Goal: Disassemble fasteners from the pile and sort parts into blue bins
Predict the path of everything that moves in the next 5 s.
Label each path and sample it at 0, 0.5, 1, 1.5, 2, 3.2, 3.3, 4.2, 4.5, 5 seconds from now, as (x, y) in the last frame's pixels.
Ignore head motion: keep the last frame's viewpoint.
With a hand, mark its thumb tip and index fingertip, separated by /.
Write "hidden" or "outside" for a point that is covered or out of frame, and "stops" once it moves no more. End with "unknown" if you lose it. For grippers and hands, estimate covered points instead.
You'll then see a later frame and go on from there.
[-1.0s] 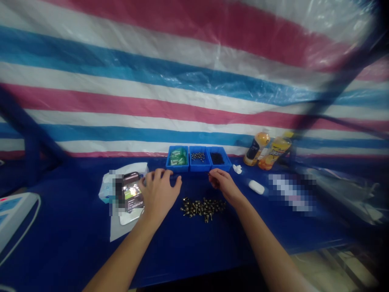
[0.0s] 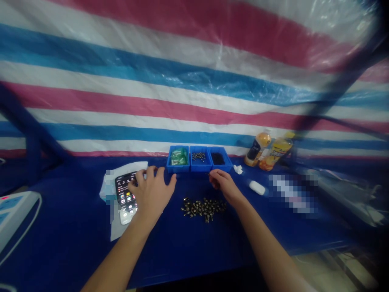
small metal fastener with black washer: hidden hidden hidden hidden hidden hidden hidden (197, 184) (205, 180) (213, 170)
left hand: (173, 175)/(165, 171) (176, 176)/(168, 171) (184, 181)/(178, 175) (180, 178)/(173, 175) (185, 179)/(182, 174) (187, 191)/(189, 192) (188, 191)/(189, 193) (195, 184)/(195, 184) (193, 183)/(193, 186) (197, 188)/(198, 191)
right hand: (211, 172)/(211, 178) (211, 172)/(212, 178) (212, 172)/(212, 172) (214, 172)/(214, 170) (217, 168)/(215, 172) (219, 167)/(217, 169) (218, 167)/(216, 169) (199, 187)/(197, 190) (207, 173)/(206, 181) (217, 168)/(217, 175)

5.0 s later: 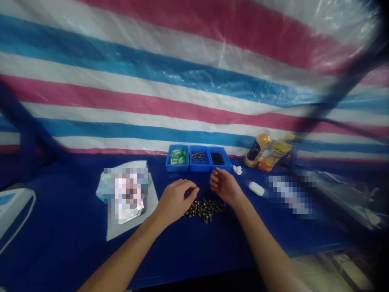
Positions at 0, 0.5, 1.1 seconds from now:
left hand: (197, 188)/(198, 191) (194, 188)/(194, 188) (191, 194)/(194, 195)

